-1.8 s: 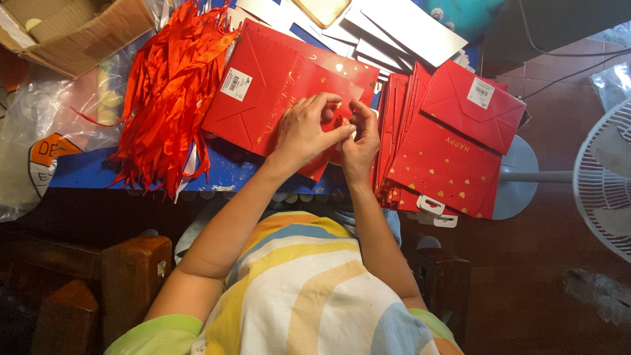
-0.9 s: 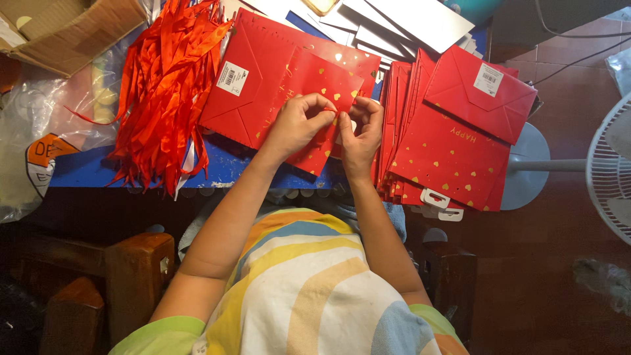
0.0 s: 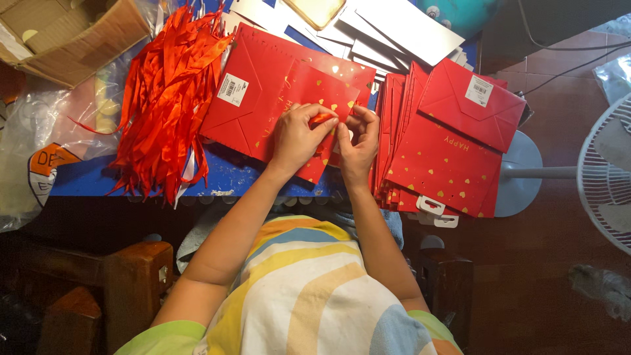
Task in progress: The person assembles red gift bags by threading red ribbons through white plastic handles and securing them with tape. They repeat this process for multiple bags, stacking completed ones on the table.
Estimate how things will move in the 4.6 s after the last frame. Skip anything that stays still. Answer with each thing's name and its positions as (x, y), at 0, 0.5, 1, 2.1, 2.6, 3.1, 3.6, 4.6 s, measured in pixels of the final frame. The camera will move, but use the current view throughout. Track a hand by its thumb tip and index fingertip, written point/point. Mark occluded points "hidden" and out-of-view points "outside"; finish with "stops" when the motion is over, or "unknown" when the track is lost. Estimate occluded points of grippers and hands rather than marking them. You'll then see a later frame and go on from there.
left hand: (336, 120)/(331, 117) (330, 119)/(330, 119) (338, 121)/(327, 100) (341, 128)/(331, 109) (335, 124)/(332, 119) (349, 129)/(344, 115) (332, 122)/(328, 120) (327, 119)/(325, 115)
right hand: (340, 125)/(355, 109) (340, 125)/(344, 121) stops

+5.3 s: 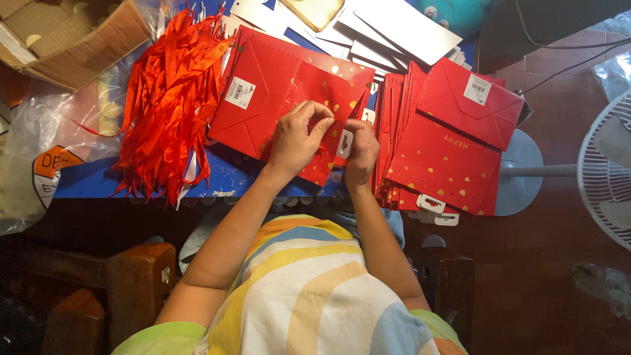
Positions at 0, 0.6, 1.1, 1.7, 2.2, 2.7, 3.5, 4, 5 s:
red gift bag with gold hearts: (286, 108) (288, 107) (286, 107) (283, 101) (280, 102) (278, 97) (283, 98) (285, 97) (289, 96)
red satin ribbon: hidden hidden hidden (245, 127) (258, 92) (261, 92) (266, 95) (264, 107) (266, 104)
left hand: (330, 119)/(326, 116) (331, 121)/(327, 117) (330, 122)/(327, 118) (223, 48)/(220, 45) (324, 176)/(307, 162) (310, 162)/(304, 156) (312, 167)/(314, 158) (315, 166)/(316, 158) (329, 168)/(327, 154)
right hand: (357, 130)/(345, 123) (340, 128)/(342, 118) (341, 131)/(339, 123) (339, 124)/(340, 119) (346, 127)/(345, 120) (318, 158)/(323, 148) (321, 160)/(322, 147) (328, 163)/(328, 146) (336, 150)/(338, 136)

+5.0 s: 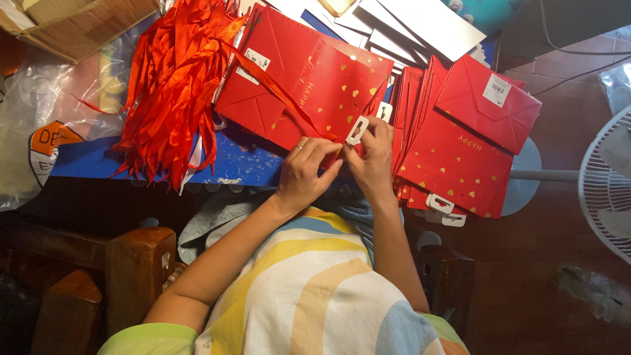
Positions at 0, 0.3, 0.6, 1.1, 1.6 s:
left hand: (337, 162)/(337, 147) (307, 132)/(313, 122) (292, 111)/(296, 99) (336, 168)/(323, 146) (331, 161)/(320, 159)

